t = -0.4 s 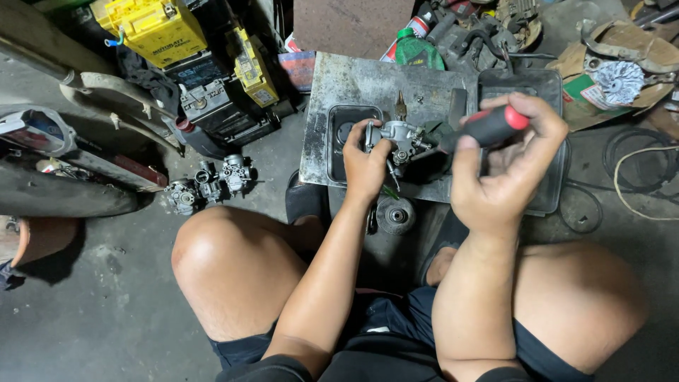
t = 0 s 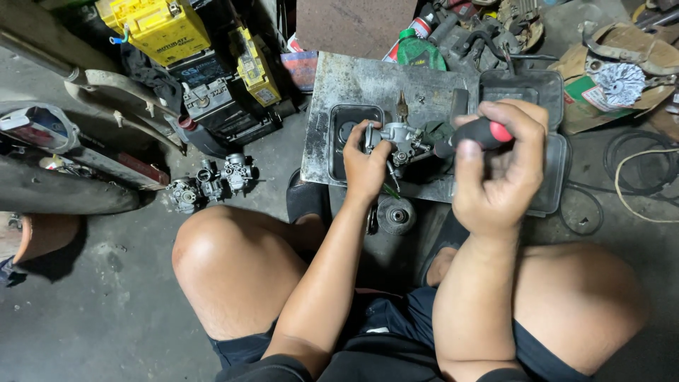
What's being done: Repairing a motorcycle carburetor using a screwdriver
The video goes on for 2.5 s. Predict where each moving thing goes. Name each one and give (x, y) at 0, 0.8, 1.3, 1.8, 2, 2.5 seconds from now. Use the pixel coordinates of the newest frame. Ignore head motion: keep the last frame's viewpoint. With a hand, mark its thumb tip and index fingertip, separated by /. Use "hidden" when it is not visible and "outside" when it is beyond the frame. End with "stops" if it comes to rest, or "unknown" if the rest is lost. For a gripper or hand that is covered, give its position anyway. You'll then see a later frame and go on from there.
right hand: (475, 138)/(484, 114) (485, 137)/(507, 94) (494, 142)/(499, 90) (479, 145)/(477, 104) (459, 132)/(506, 79) (443, 136)/(469, 92)

